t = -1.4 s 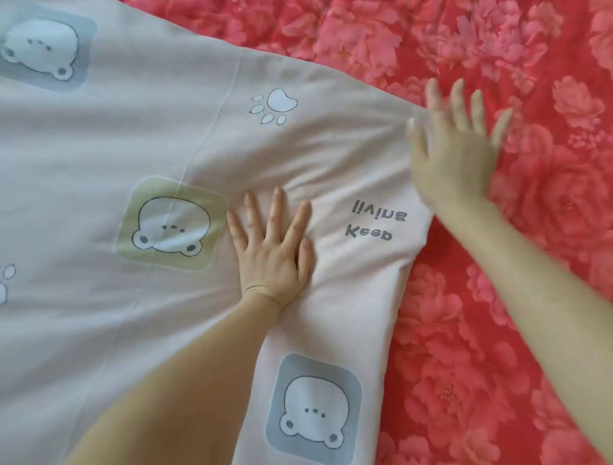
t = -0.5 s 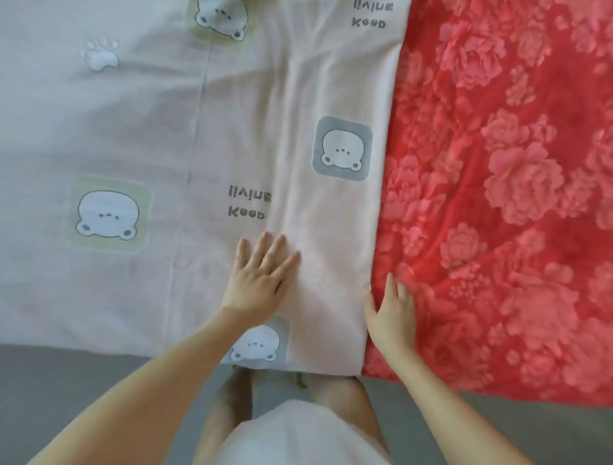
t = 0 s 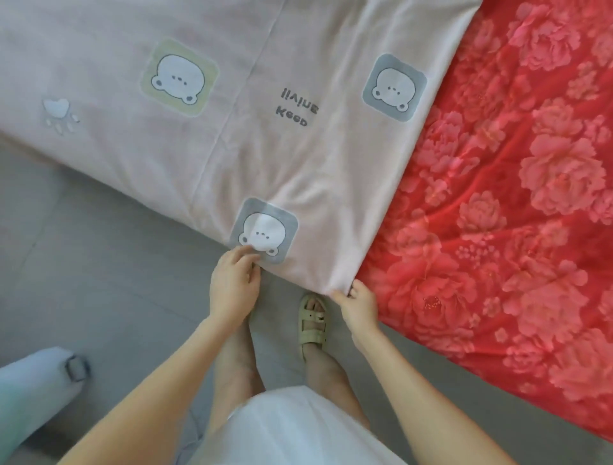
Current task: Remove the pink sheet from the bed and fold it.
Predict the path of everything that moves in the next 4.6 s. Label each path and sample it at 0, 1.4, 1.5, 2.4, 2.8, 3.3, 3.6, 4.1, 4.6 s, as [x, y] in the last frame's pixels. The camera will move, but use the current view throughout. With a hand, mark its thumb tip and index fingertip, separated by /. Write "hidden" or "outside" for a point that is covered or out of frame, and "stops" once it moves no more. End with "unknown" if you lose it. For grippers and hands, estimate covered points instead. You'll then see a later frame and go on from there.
pink bear-print sheet: [239, 115] [73, 241] outside hidden hidden hidden hidden hidden hidden
left hand: [252, 270]/[258, 259] outside outside outside unknown
right hand: [332, 294]/[334, 292] [268, 372]/[304, 318] outside/[126, 422] unknown

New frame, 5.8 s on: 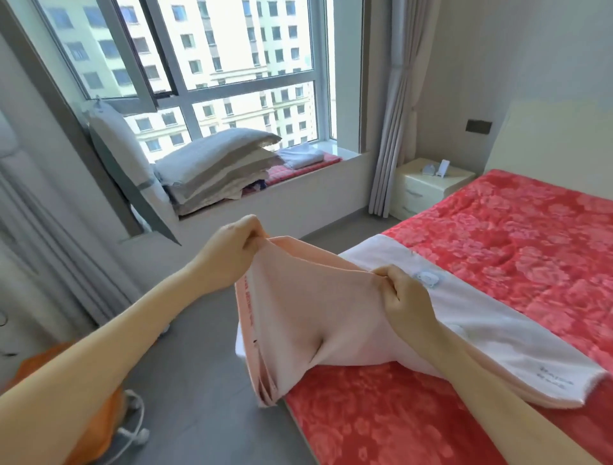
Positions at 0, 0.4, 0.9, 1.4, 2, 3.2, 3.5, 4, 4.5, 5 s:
pink bear-print sheet: [369, 312] [360, 314] [390, 316] [376, 348] [389, 325] [422, 360] [385, 363] [385, 363] [402, 352] [397, 340]
left hand: [255, 235]/[260, 241] [305, 272]/[297, 258] [297, 279]/[293, 274] [307, 305]/[293, 301] [278, 343]/[282, 346] [468, 236]/[467, 236] [434, 292]/[437, 278] [317, 341]/[309, 340] [275, 348]/[261, 349] [255, 321]/[250, 324]
right hand: [376, 278]/[366, 280] [368, 269]/[363, 277] [348, 345]/[352, 313] [313, 284]/[315, 299] [368, 252]/[355, 262] outside [564, 366]/[571, 366] [389, 336]/[392, 331] [324, 324]/[334, 338] [304, 317]/[305, 317]

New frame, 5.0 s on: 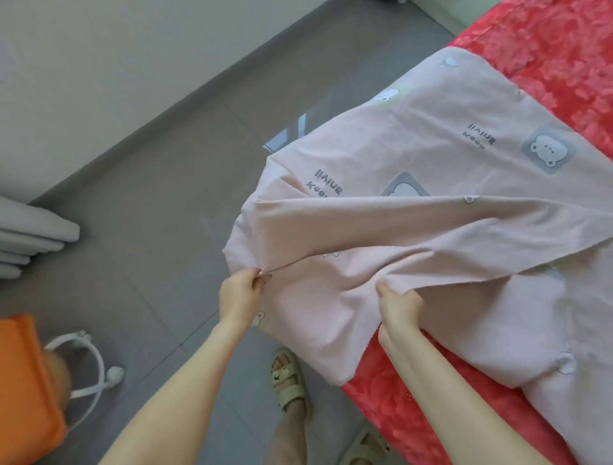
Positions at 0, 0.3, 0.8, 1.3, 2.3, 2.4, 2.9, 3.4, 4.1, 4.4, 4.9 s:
pink bear-print sheet: [441, 230] [428, 220] [444, 223] [444, 228] [434, 250] [437, 255] [394, 258] [407, 244] [416, 241] [417, 252] [411, 259]
left hand: [260, 277]/[255, 291] [211, 170]/[206, 182] [227, 150]/[220, 130] [225, 152]/[227, 143] [335, 42]/[335, 48] [335, 38]/[334, 44] [326, 23]/[331, 20] outside [363, 38]/[369, 48] [374, 62]/[379, 68] [401, 91]/[403, 91]
right hand: [378, 281]/[383, 284] [399, 216]/[404, 205] [422, 164]/[412, 168] [335, 150]/[336, 171] [370, 66]/[370, 55] [400, 82]/[408, 76] [426, 131]/[430, 136] [502, 5]/[504, 16] [493, 31]/[493, 46] [488, 41]/[489, 63] [473, 66]/[481, 73]

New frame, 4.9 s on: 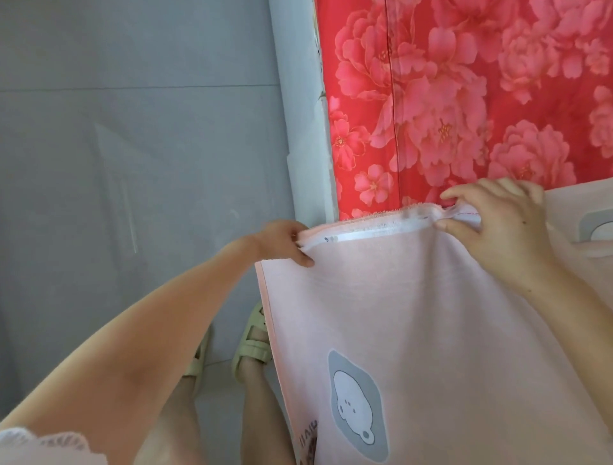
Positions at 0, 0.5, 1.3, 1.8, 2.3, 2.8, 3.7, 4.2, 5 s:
pink bear-print sheet: [450, 336] [415, 405] hidden hidden hidden hidden hidden hidden hidden
left hand: [311, 267]/[305, 252] [212, 299]/[184, 296] unknown
right hand: [435, 216]/[443, 197] [439, 236]/[453, 202] unknown

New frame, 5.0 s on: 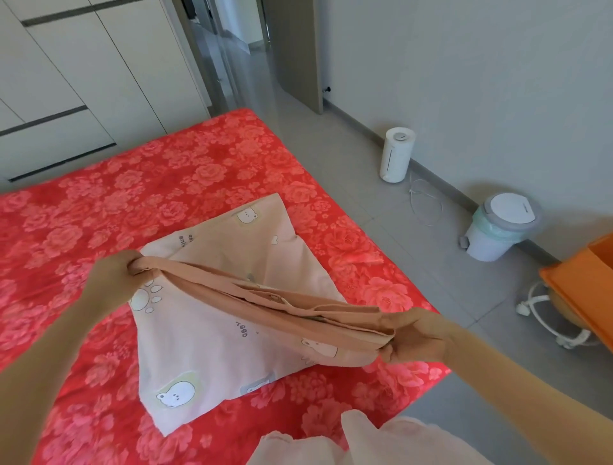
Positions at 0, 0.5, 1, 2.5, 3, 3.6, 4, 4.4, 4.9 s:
pink bear-print sheet: [239, 307] [246, 306] [251, 299] [234, 309] [188, 210] outside [178, 248] [314, 395] [316, 369]
left hand: [153, 273]/[144, 274] [161, 266]/[153, 266] [163, 261]/[160, 261] [97, 319]/[88, 319] [21, 170]/outside unknown
right hand: [378, 329]/[356, 319] [388, 313]/[375, 306] [396, 250]/[400, 252] [273, 246]/[287, 244] [211, 110]/[223, 101] outside [303, 130]/[350, 105] [580, 370]/outside [467, 339]/[471, 332]

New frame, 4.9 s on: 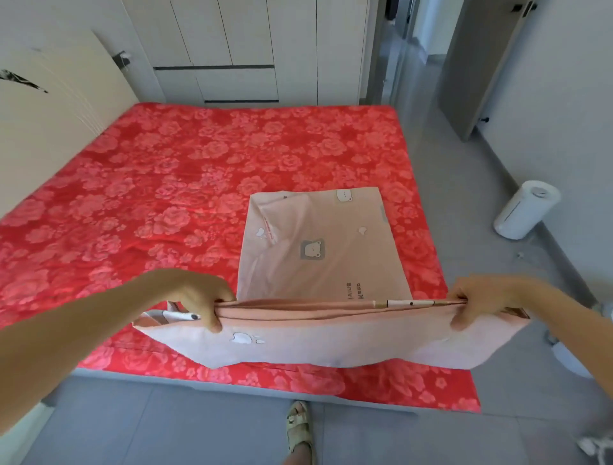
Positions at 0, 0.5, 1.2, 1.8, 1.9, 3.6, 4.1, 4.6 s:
pink bear-print sheet: [326, 292] [319, 283] [298, 252] [285, 236] [289, 241] hidden [314, 251] [315, 245]
left hand: [213, 328]/[216, 321] [252, 271]/[256, 261] [235, 244]/[230, 237] [234, 240]/[230, 233] [233, 239]/[230, 234] unknown
right hand: [455, 329]/[460, 322] [377, 260]/[370, 252] [263, 225]/[271, 213] [261, 180]/[261, 181] [255, 190]/[258, 192] unknown

